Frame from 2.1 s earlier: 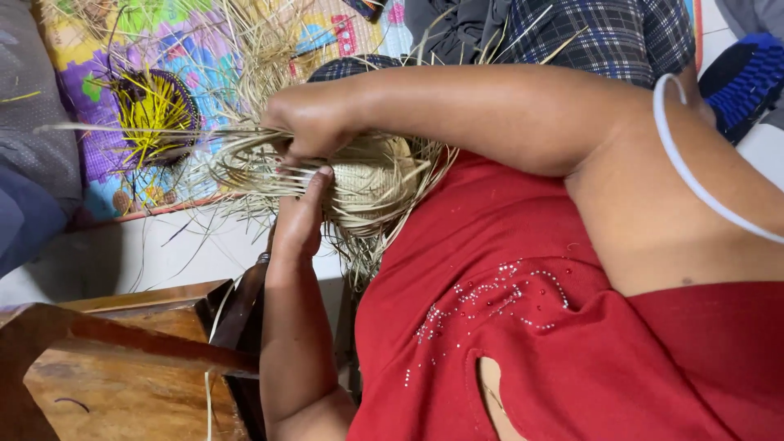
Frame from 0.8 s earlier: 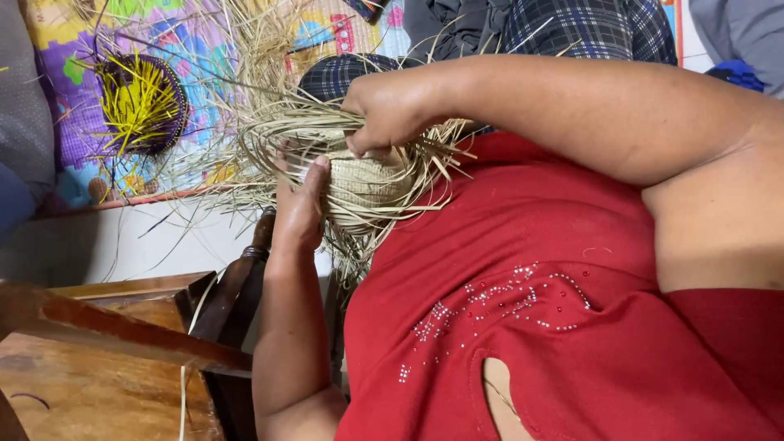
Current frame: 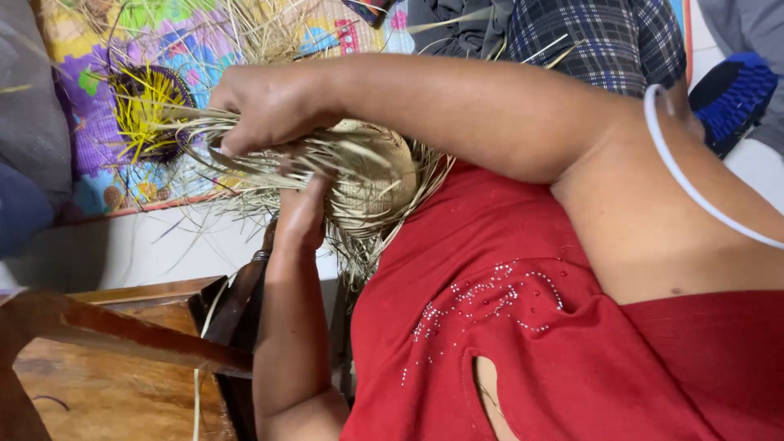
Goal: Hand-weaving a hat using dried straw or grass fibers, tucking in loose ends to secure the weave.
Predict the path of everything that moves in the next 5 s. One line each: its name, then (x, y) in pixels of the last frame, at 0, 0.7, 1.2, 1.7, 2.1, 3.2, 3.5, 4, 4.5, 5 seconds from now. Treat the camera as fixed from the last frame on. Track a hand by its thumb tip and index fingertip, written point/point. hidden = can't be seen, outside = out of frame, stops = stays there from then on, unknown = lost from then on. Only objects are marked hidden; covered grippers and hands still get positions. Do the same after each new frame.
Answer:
left hand: (326, 161)/(329, 170) (328, 171)/(308, 158) (325, 169)/(308, 153) (329, 166)/(314, 154) (332, 163)/(304, 158) (334, 163)/(308, 155) (332, 167)/(309, 149) (333, 171)/(321, 159) (333, 173)/(317, 157) (333, 169)/(323, 162)
right hand: (262, 146)/(268, 142) (327, 151)/(323, 152) (338, 157)/(348, 144) (328, 165)/(326, 167) (387, 183)/(404, 177) (322, 160)/(335, 170) (290, 146)/(295, 154) (340, 149)/(338, 150) (335, 161)/(334, 151) (318, 157)/(310, 150)

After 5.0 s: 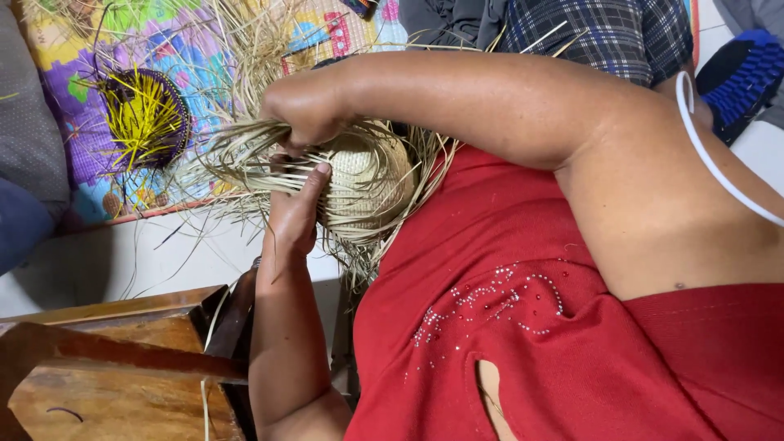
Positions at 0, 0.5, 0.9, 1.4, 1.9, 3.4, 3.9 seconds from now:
left hand: (322, 169)/(312, 162) (316, 164)/(306, 156) (314, 170)/(288, 156) (313, 171)/(290, 153) (315, 170)/(290, 154) (335, 188)/(291, 163) (338, 193)/(293, 165)
right hand: (306, 158)/(297, 151) (334, 169)/(330, 171) (342, 154)/(339, 153) (336, 135)/(326, 137) (316, 120)/(317, 125) (409, 196)/(401, 203) (414, 251)/(406, 249)

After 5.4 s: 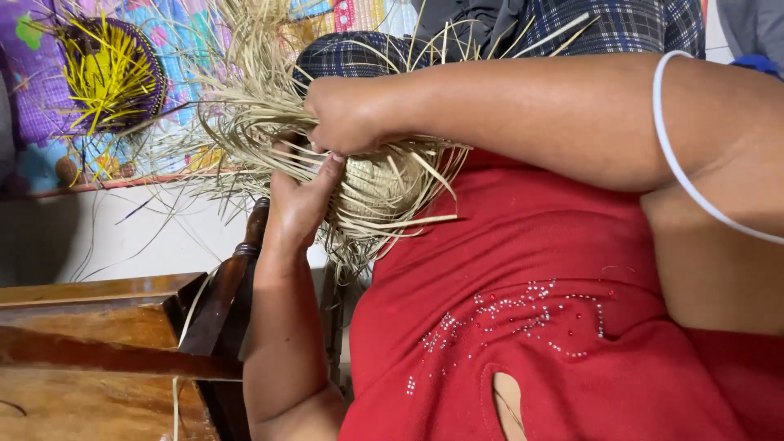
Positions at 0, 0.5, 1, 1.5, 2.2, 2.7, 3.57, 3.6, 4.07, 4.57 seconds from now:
left hand: (338, 159)/(323, 144) (331, 158)/(318, 143) (339, 160)/(322, 145) (336, 160)/(318, 148) (333, 155)/(329, 161) (331, 152)/(326, 160) (344, 144)/(309, 139) (341, 145)/(306, 140) (324, 141)/(301, 129) (338, 138)/(312, 129)
right hand: (323, 144)/(334, 153) (263, 118)/(252, 118) (348, 131)/(340, 140) (334, 148)/(317, 134) (335, 146)/(330, 144) (329, 149)/(320, 146) (320, 141)/(316, 133) (323, 142)/(319, 134) (382, 146)/(349, 119) unknown

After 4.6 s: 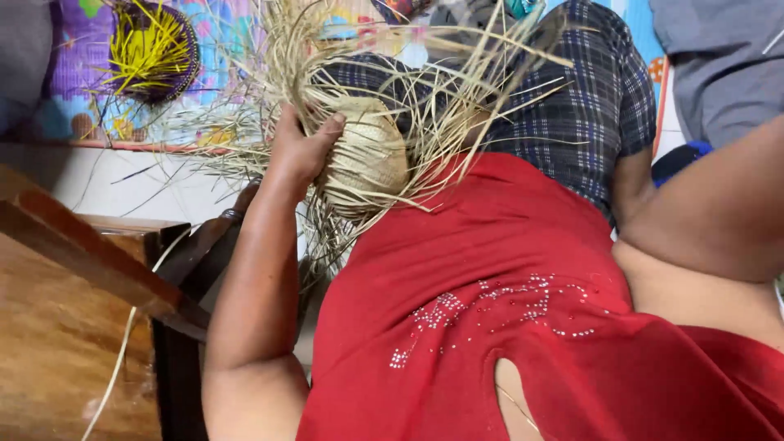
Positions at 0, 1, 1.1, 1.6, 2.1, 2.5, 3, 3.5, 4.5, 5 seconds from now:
partly woven straw hat: (361, 156) (351, 156) (350, 155) (350, 159) (354, 154) (353, 137) (372, 136) (354, 154) (360, 159) (362, 149)
left hand: (342, 118)/(318, 110) (148, 85)/(148, 86) (111, 103)/(121, 112) (328, 135)/(300, 130) (330, 138)/(294, 132) (355, 153)/(285, 129) (358, 134)/(317, 131) (294, 188)/(299, 170) (279, 186)/(304, 159) (280, 180)/(308, 155)

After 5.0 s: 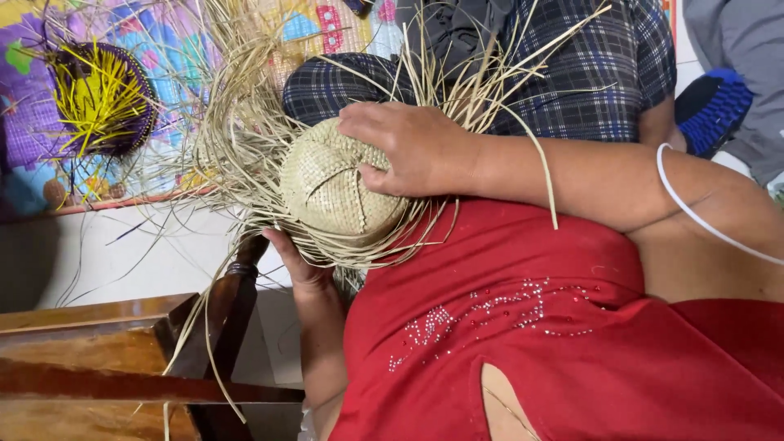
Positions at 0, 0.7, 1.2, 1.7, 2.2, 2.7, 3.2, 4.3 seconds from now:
partly woven straw hat: (344, 183) (334, 186) (336, 185) (333, 187) (336, 181) (343, 186) (364, 179) (359, 160)
left hand: (261, 230)/(289, 187) (245, 228)/(276, 182) (248, 240)/(275, 193) (256, 278)/(277, 228) (244, 237)/(264, 184) (243, 247)/(259, 185) (283, 268)/(283, 198) (269, 185)/(309, 155)
right hand: (371, 163)/(343, 124) (361, 158)/(330, 130) (348, 170)/(344, 164) (356, 185)/(356, 177) (359, 177)/(354, 171) (380, 176)/(352, 119) (351, 117)/(315, 107) (347, 92)/(334, 96)

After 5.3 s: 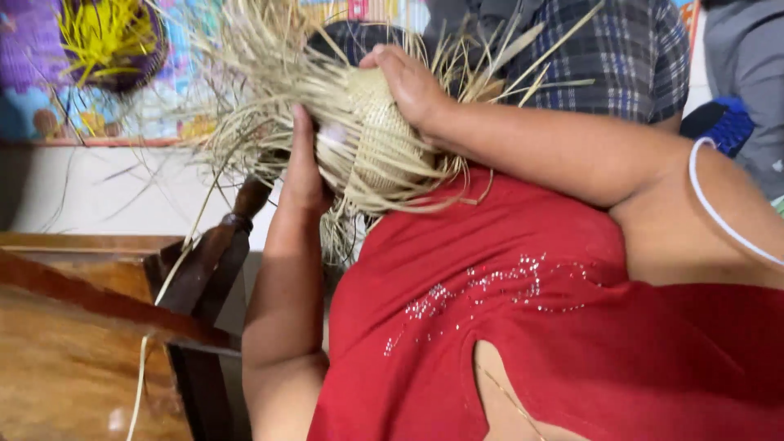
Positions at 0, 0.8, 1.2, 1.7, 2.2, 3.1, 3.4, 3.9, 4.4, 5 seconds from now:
partly woven straw hat: (377, 136) (380, 128) (368, 124) (364, 147) (368, 143) (364, 139) (366, 147) (361, 153) (360, 172) (374, 143)
left hand: (293, 115)/(334, 101) (342, 160)/(335, 130) (274, 136)/(328, 118) (289, 164)/(304, 142) (318, 181)/(325, 183) (298, 175)/(309, 168) (274, 181)/(286, 141) (264, 178)/(284, 141) (270, 192)/(291, 156) (304, 133)/(320, 112)
right hand: (381, 56)/(362, 72) (384, 38)/(364, 62) (366, 31)/(345, 41) (333, 87)/(323, 75) (329, 87)/(318, 80) (390, 103)/(383, 77) (382, 110)/(374, 76) (395, 148)/(385, 89) (395, 151)/(379, 107) (412, 127)/(397, 105)

